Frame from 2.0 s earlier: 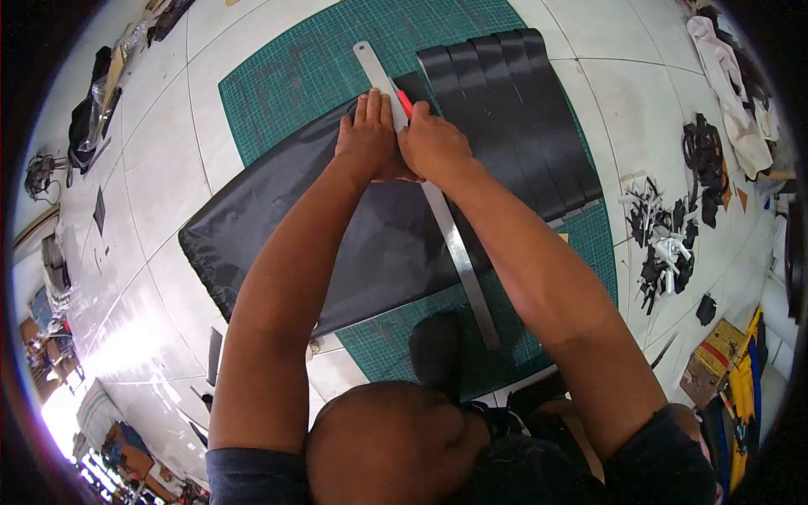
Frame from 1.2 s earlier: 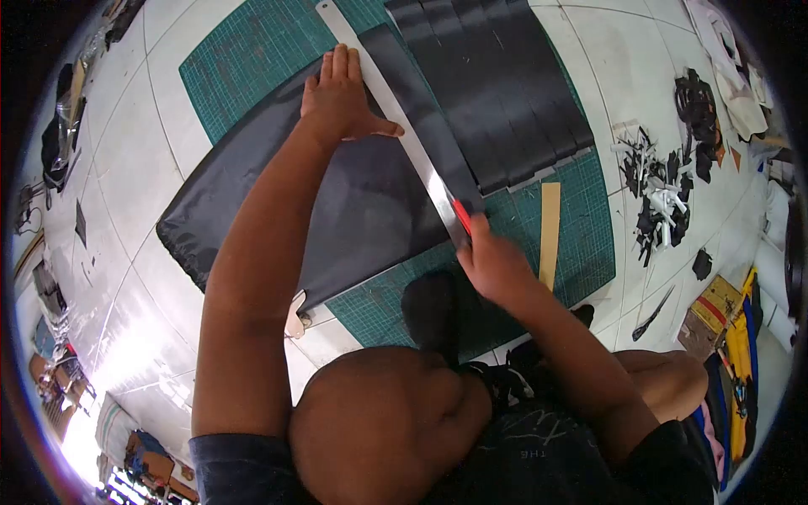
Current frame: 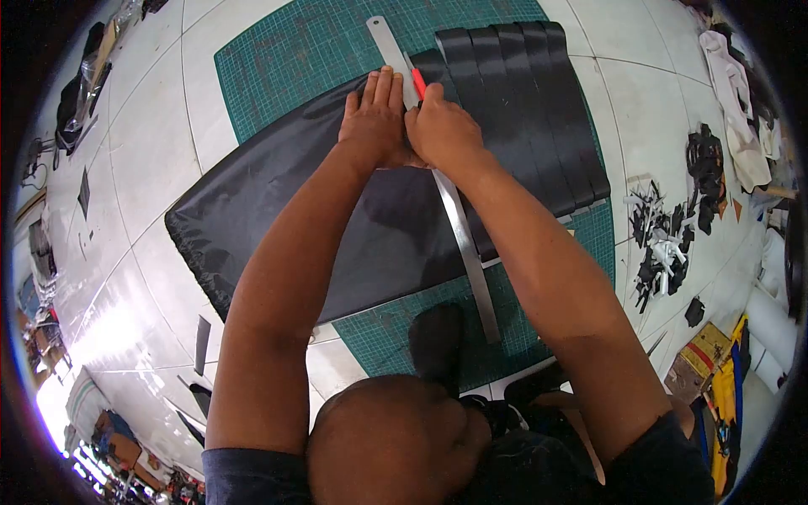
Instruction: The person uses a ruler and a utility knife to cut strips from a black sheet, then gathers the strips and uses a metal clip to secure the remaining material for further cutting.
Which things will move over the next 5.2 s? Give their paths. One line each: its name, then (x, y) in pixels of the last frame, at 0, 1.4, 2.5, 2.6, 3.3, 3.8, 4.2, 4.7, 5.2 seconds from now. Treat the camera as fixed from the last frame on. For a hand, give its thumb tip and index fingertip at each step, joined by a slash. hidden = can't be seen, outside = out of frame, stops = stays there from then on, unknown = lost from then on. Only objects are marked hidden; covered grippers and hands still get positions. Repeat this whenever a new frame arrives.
long steel ruler: (442, 181) (443, 201) (451, 194) (451, 194) (451, 194) (440, 169) (407, 179) (414, 191) hidden
red utility knife: (418, 83) (642, 334) (554, 250) (552, 248) (550, 315) (485, 275) (470, 296) (587, 263) (586, 266)
tan cardboard strip template: (569, 234) (569, 234) (569, 234) (569, 234) (569, 234) (569, 234) (569, 234) (559, 292) (544, 298)
black sheet strip: (477, 234) (465, 176) (460, 150) stops
left hand: (425, 168)/(396, 76) (430, 74)/(415, 43) (327, 262)/(315, 238) (321, 257)/(309, 234) (385, 129)/(365, 91) (384, 124)/(367, 88) (382, 123)/(365, 87) (391, 170)/(365, 90) unknown
right hand: (414, 114)/(435, 106) (642, 358)/(650, 343) (568, 279)/(565, 253) (565, 278)/(562, 251) (555, 343)/(565, 322) (467, 297)/(491, 287) (451, 309)/(471, 302) (559, 267)/(579, 274) (557, 272)/(572, 269)

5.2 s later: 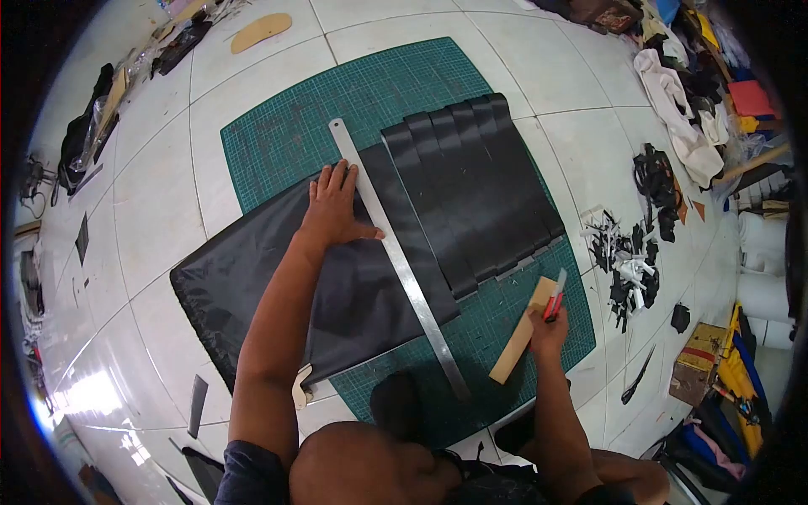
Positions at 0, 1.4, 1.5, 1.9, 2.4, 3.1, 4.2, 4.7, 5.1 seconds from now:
long steel ruler: hidden (395, 249) (394, 249) (395, 249) (401, 261) (400, 266) (401, 262) (401, 262) (396, 254)
red utility knife: (555, 298) (396, 156) (395, 156) (394, 156) (491, 325) (477, 331) (368, 172) (372, 181) (441, 323)
tan cardboard strip template: (521, 332) (398, 213) (397, 213) (397, 213) (470, 353) (468, 363) (501, 335) stops
right hand: (530, 309)/(544, 304) (386, 174)/(395, 175) (386, 174)/(397, 174) (385, 172)/(394, 172) (471, 333)/(474, 330) (462, 339)/(467, 336) (370, 207)/(384, 188) (374, 211)/(388, 196) (442, 350)/(452, 336)

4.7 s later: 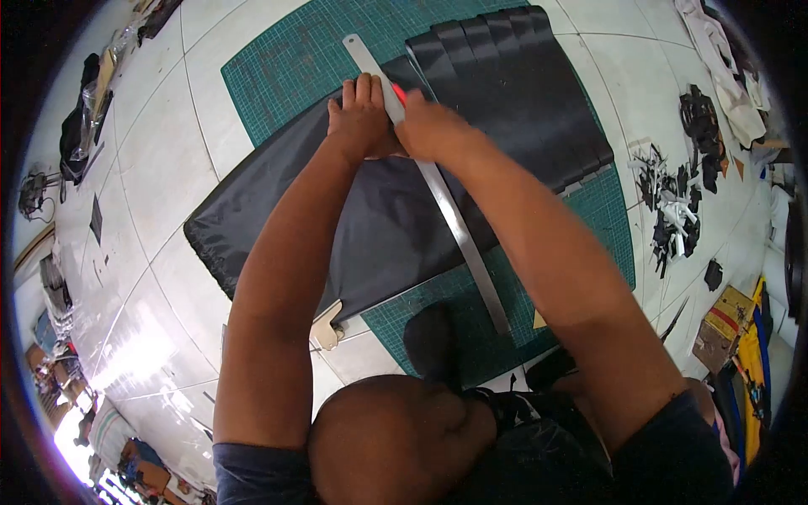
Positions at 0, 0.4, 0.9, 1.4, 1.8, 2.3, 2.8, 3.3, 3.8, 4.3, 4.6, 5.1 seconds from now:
long steel ruler: (436, 183) (431, 176) (434, 179) (432, 178) (435, 183) (431, 174) (434, 179) (428, 173) (423, 159) (393, 181) (402, 192) (405, 191)
red utility knife: (399, 93) (482, 252) (508, 260) (394, 84) (389, 80) (483, 255) (525, 291) (516, 291) (481, 270) (486, 284) (562, 243) (595, 228)
tan cardboard strip template: (539, 319) (539, 319) (539, 319) (539, 319) (539, 319) (539, 319) (539, 319) (539, 319) (539, 319) (539, 319) (546, 272) (549, 243)
black sheet strip: hidden (445, 152) (445, 152) (445, 152) (445, 152) (445, 152) (445, 152) (442, 139) stops
left hand: (406, 155)/(372, 74) (410, 154)/(374, 74) (411, 157)/(371, 77) (402, 152)/(371, 77) (408, 156)/(373, 77) (412, 158)/(374, 76) (407, 99)/(361, 62) (395, 56)/(382, 43) (360, 113)/(338, 86) (366, 114)/(334, 89) (376, 130)/(345, 97) (383, 164)/(347, 94)
right hand: (404, 126)/(418, 110) (484, 282)/(495, 267) (507, 292)/(522, 278) (395, 114)/(414, 102) (392, 112)/(408, 96) (485, 286)/(497, 270) (521, 317)/(534, 310) (501, 315)/(515, 311) (476, 296)/(495, 277) (473, 300)/(493, 288) (538, 266)/(560, 262) (560, 232)/(571, 225)

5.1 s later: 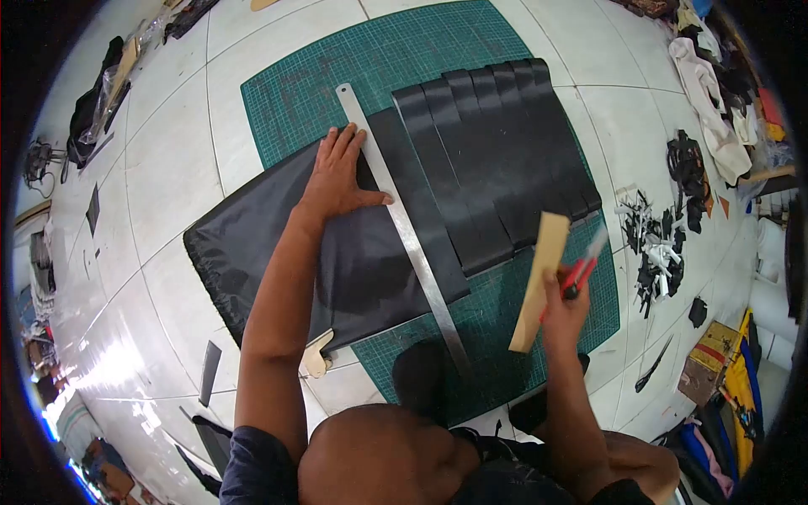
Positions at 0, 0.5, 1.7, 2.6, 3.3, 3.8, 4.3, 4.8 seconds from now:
long steel ruler: (405, 229) (404, 221) (404, 221) (412, 245) (413, 245) (410, 237) (408, 233) (408, 230)
red utility knife: (582, 269) (415, 119) (420, 118) (489, 315) (489, 317) (524, 318) (429, 169) (378, 139)
tan cardboard strip template: (539, 282) (404, 173) (402, 173) (474, 343) (475, 344) (501, 338) (499, 351) (499, 351)
right hand: (549, 273)/(559, 266) (399, 147)/(414, 146) (403, 151)/(417, 148) (474, 332)/(481, 323) (472, 331)/(480, 322) (502, 327)/(514, 318) (424, 198)/(442, 193) (376, 170)/(395, 153)

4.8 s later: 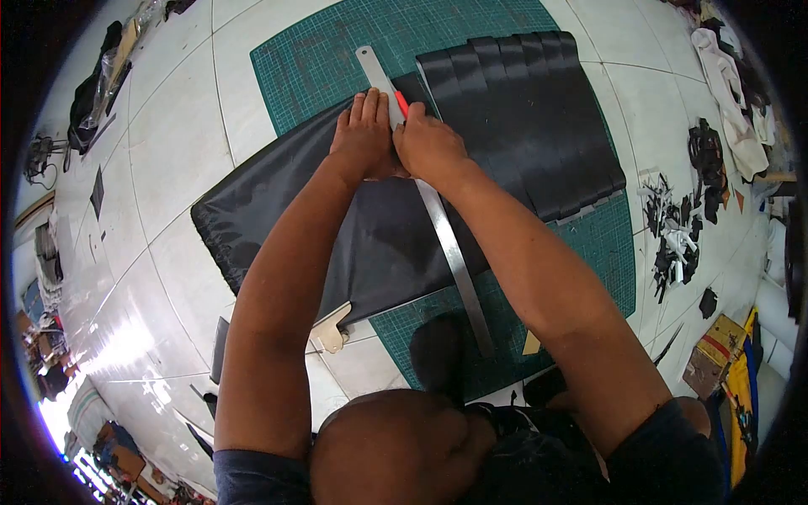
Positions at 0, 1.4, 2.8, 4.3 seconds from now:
long steel ruler: (432, 199) (430, 196) (430, 197) (439, 216)
red utility knife: (401, 104) (468, 187) (484, 307) (628, 351)
left hand: (405, 173)/(382, 94) (411, 173)/(379, 91) (411, 174)/(380, 92) (313, 305)/(300, 293)
right hand: (400, 135)/(420, 119) (464, 217)/(480, 209) (481, 334)/(496, 323) (626, 387)/(618, 372)

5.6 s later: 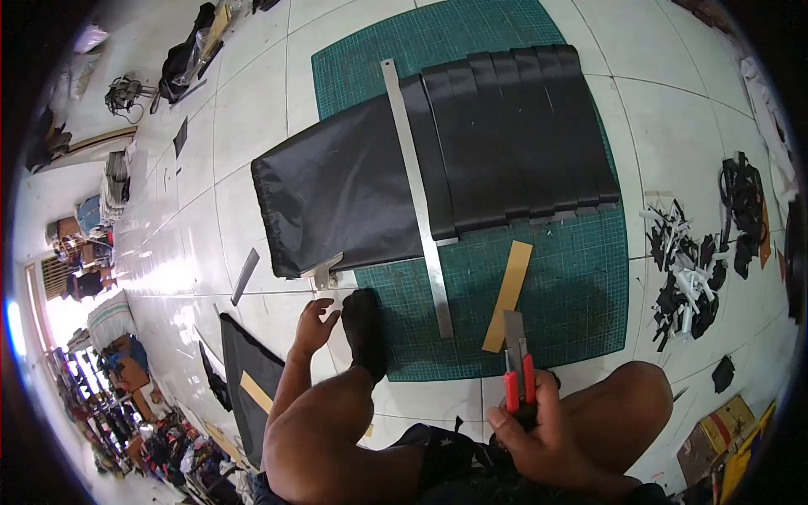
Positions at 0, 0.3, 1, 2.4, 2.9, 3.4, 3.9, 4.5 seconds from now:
long steel ruler: (418, 196) (418, 196) (418, 196) (394, 192) (394, 189) (395, 185) stops
red utility knife: (518, 372) (508, 370) (485, 380) (522, 276) (539, 278) (446, 130) (412, 95) (412, 94)
tan cardboard strip template: (508, 295) (508, 295) (508, 295) (506, 298) (509, 304) (433, 189) (412, 150) (411, 151)
left hand: (338, 313)/(331, 302) (277, 249)/(271, 231) (380, 159)/(375, 121) (380, 161)/(370, 108) (380, 169)/(370, 106) stops
right hand: (492, 415)/(509, 385) (477, 408)/(496, 380) (455, 393)/(484, 387) (508, 276)/(517, 279) (511, 271)/(524, 281) (420, 143)/(431, 140) (396, 110)/(406, 110) (397, 109)/(407, 109)

